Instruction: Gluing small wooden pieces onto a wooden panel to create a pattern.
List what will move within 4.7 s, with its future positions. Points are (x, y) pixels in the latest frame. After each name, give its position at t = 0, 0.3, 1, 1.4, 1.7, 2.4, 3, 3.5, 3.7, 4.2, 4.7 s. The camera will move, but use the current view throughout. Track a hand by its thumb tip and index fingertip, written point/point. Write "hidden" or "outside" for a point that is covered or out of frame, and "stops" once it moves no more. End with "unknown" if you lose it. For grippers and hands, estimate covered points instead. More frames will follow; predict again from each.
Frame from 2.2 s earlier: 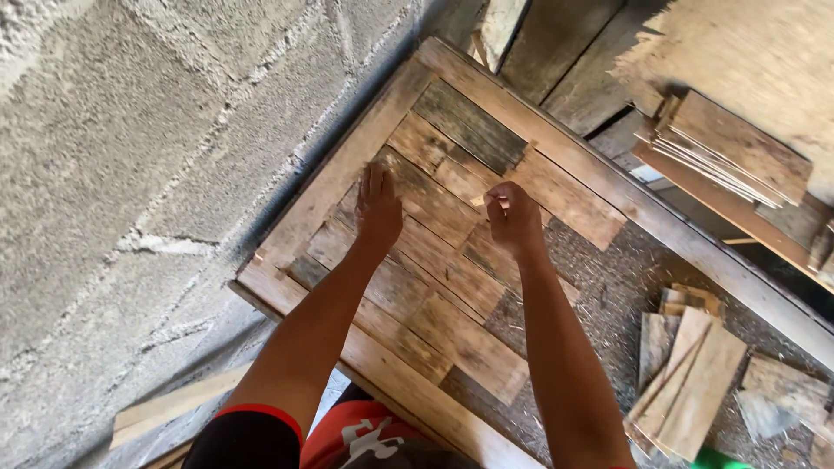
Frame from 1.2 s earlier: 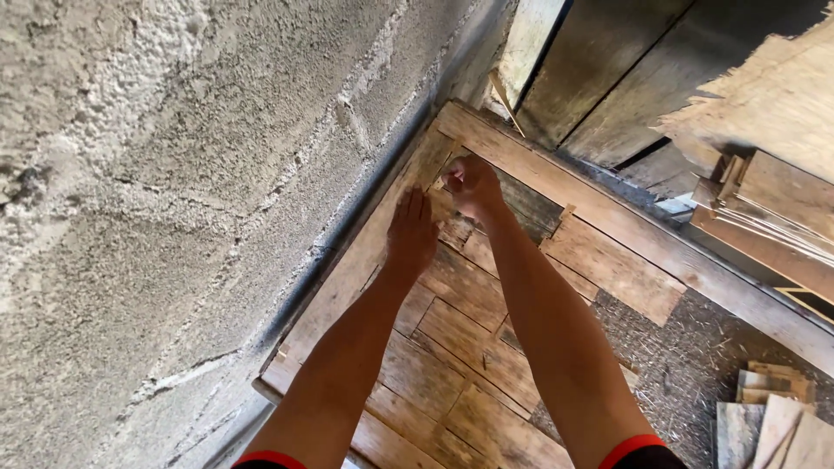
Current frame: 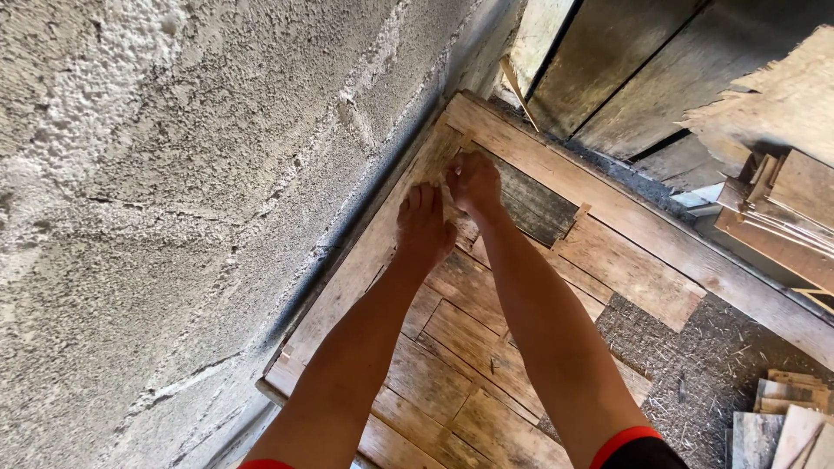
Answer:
left hand: (445, 225)/(433, 183) (447, 226)/(433, 181) (448, 226)/(432, 181) (450, 223)/(435, 180) (452, 219)/(425, 168) (451, 221)/(434, 178) (456, 222)/(428, 171) (556, 355)/(531, 305) outside/(617, 448) outside outside
right hand: (449, 171)/(451, 169) (455, 162)/(458, 160) (446, 163)/(462, 161) (449, 161)/(467, 158) (447, 168)/(465, 156) (453, 163)/(465, 160) (545, 395)/(550, 394) outside outside outside outside

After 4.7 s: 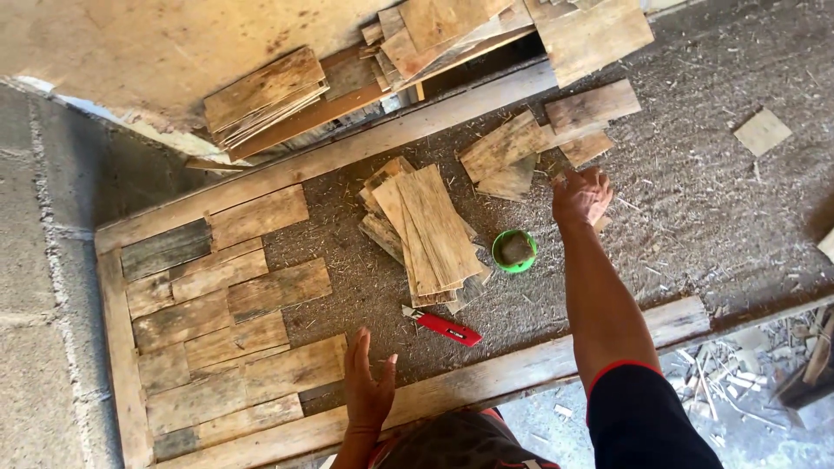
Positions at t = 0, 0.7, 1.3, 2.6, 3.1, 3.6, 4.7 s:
small tan tape strip: hidden (481, 293) (476, 290) (490, 263) (491, 264) (485, 269) (431, 277)
left hand: (391, 357)/(364, 331) (471, 286)/(480, 294) (468, 290)/(471, 290) (489, 259)/(470, 281) (471, 261)/(465, 282) (476, 270)/(455, 255) (418, 282)/(402, 269)
right hand: (558, 184)/(568, 169) (490, 293)/(488, 293) (487, 300)/(484, 294) (490, 265)/(510, 255) (501, 267)/(523, 256) (497, 268)/(511, 251) (441, 273)/(445, 272)

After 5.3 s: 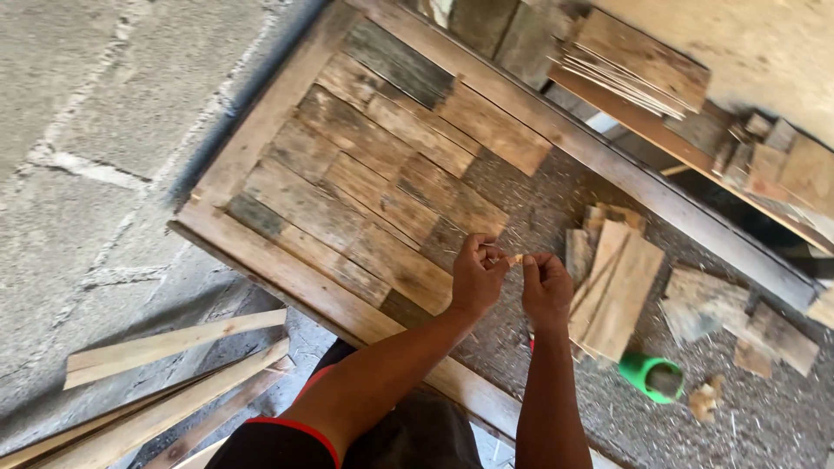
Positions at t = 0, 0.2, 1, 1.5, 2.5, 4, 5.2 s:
small tan tape strip: (515, 259) (469, 220) (340, 84) (327, 86) (321, 91) (313, 81) hidden
left hand: (511, 259)/(494, 237) (459, 223)/(442, 207) (332, 126)/(317, 90) (326, 118)/(313, 86) (332, 110)/(311, 85) (312, 117)/(301, 85) (321, 118)/(311, 90)
right hand: (529, 257)/(527, 261) (481, 214)/(479, 222) (348, 76)/(351, 78) (329, 72)/(335, 76) (321, 76)/(329, 78) (314, 75)/(328, 59) (319, 65)/(336, 61)

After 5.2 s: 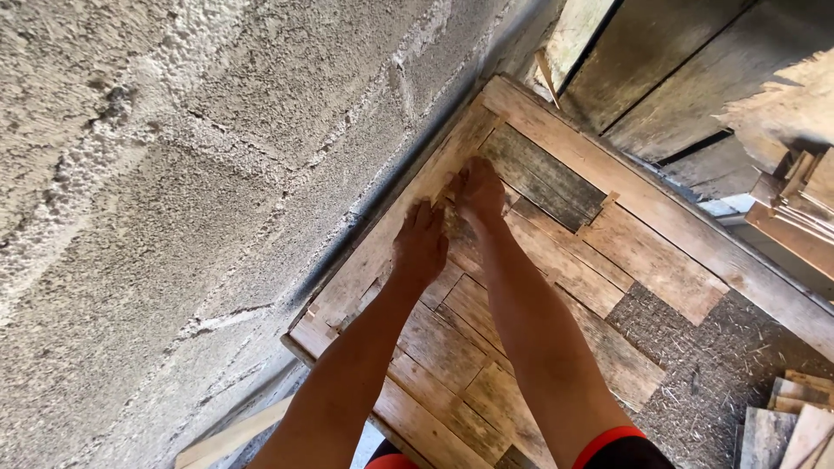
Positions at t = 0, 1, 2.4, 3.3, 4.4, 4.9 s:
left hand: (444, 238)/(438, 206) (437, 241)/(432, 205) outside outside outside outside
right hand: (448, 175)/(467, 173) (450, 182)/(465, 171) outside outside outside outside

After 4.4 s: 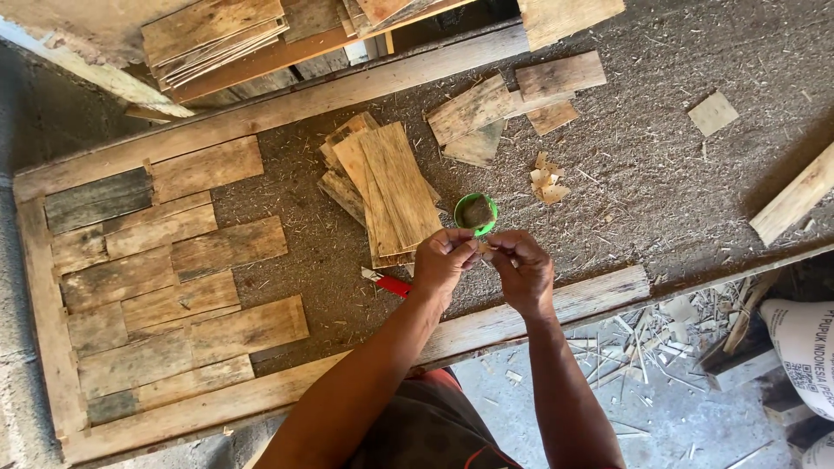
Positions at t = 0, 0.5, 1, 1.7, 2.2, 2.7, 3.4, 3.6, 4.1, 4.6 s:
small tan tape strip: (483, 248) (474, 237) (474, 223) (478, 226) (476, 226) (473, 223) (464, 223) (461, 222) (352, 254) (197, 287)
left hand: (473, 242)/(472, 236) (471, 233)/(469, 216) (471, 223)/(445, 228) (473, 220)/(445, 230) (467, 223)/(454, 199) (463, 220)/(450, 202) (458, 217)/(446, 207) (449, 223)/(433, 206) (336, 260)/(321, 246) (176, 314)/(164, 312)
right hand: (489, 253)/(490, 243) (483, 239)/(483, 236) (483, 223)/(500, 220) (487, 227)/(507, 224) (494, 223)/(504, 214) (499, 218)/(502, 206) (474, 221)/(485, 217) (486, 214)/(491, 211) (366, 246)/(372, 248) (194, 278)/(205, 277)

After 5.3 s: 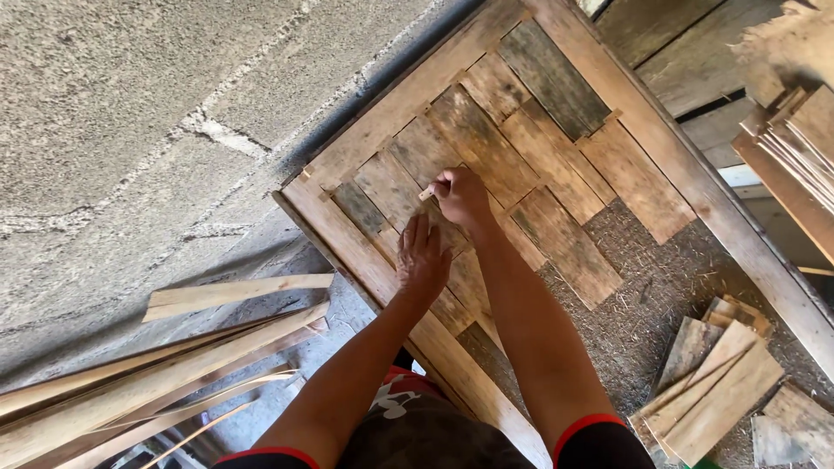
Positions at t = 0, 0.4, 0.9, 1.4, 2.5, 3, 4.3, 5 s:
left hand: (450, 252)/(435, 224) (448, 243)/(431, 213) (447, 243)/(426, 207) (449, 242)/(424, 205) (439, 240)/(423, 201) (440, 247)/(418, 204) outside/(610, 453) outside/(601, 451)
right hand: (431, 186)/(437, 185) (428, 185)/(434, 189) (423, 188)/(435, 189) (431, 179)/(445, 180) (429, 184)/(445, 183) (442, 175)/(449, 176) outside outside

